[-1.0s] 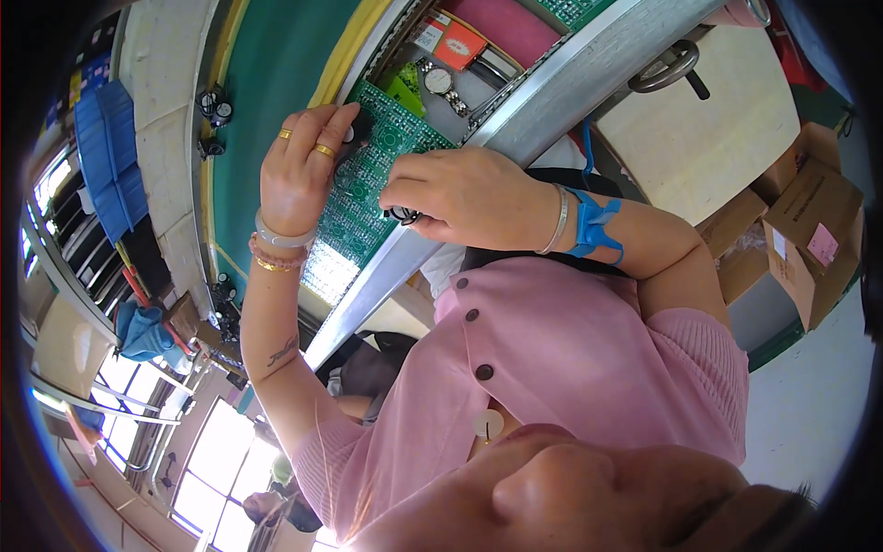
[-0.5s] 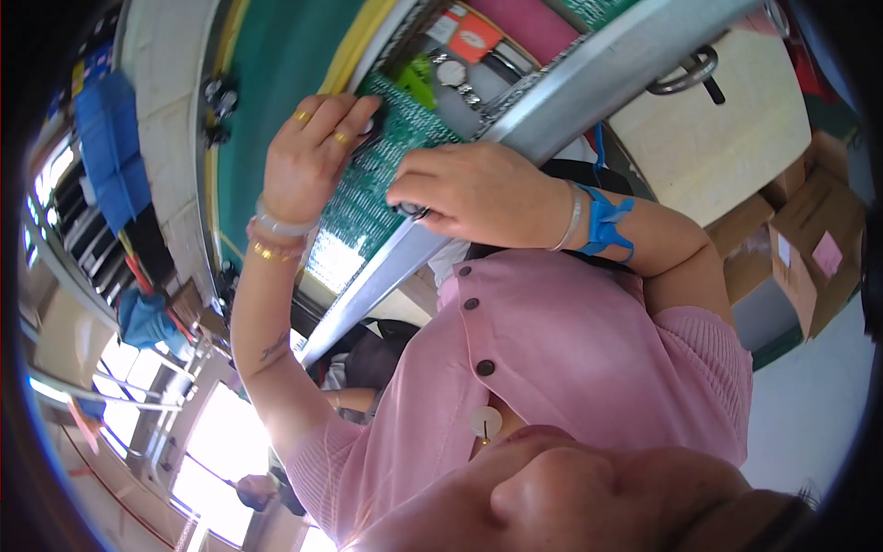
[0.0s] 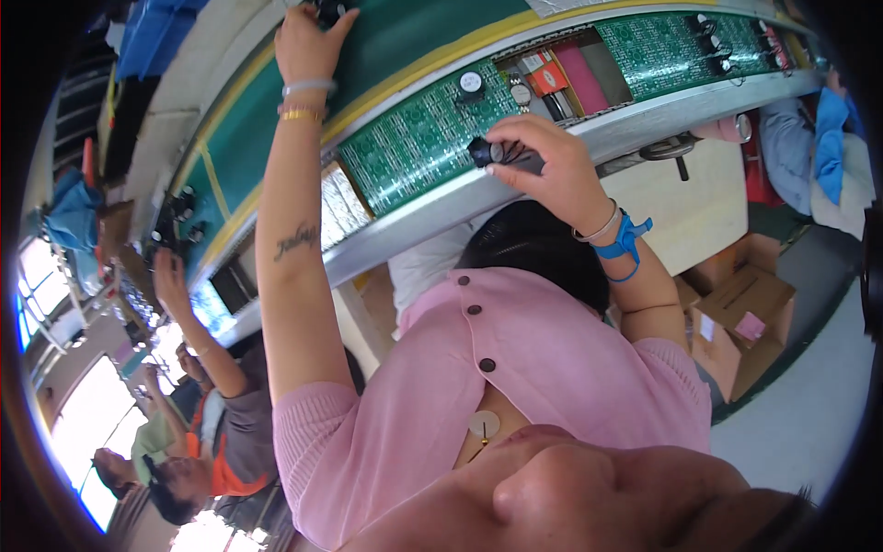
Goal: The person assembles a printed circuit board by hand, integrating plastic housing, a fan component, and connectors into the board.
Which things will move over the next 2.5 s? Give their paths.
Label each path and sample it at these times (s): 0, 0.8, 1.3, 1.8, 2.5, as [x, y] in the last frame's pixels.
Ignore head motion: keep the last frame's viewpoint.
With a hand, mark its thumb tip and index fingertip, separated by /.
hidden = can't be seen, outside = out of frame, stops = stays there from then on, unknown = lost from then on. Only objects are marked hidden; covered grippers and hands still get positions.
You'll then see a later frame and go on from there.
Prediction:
black round component with wires: [488, 152] [508, 97] stops
black round component with wires: [328, 11] [341, 121] [390, 99] [428, 148] [531, 125]
left hand: [340, 13]/[316, 6] [341, 122]/[344, 71] [389, 120]/[395, 85] [436, 168]/[417, 129] [369, 115]/[358, 88]
right hand: [498, 171]/[495, 139] [516, 107]/[519, 84] [518, 110]/[516, 85] [432, 185]/[436, 120] [530, 139]/[538, 114]

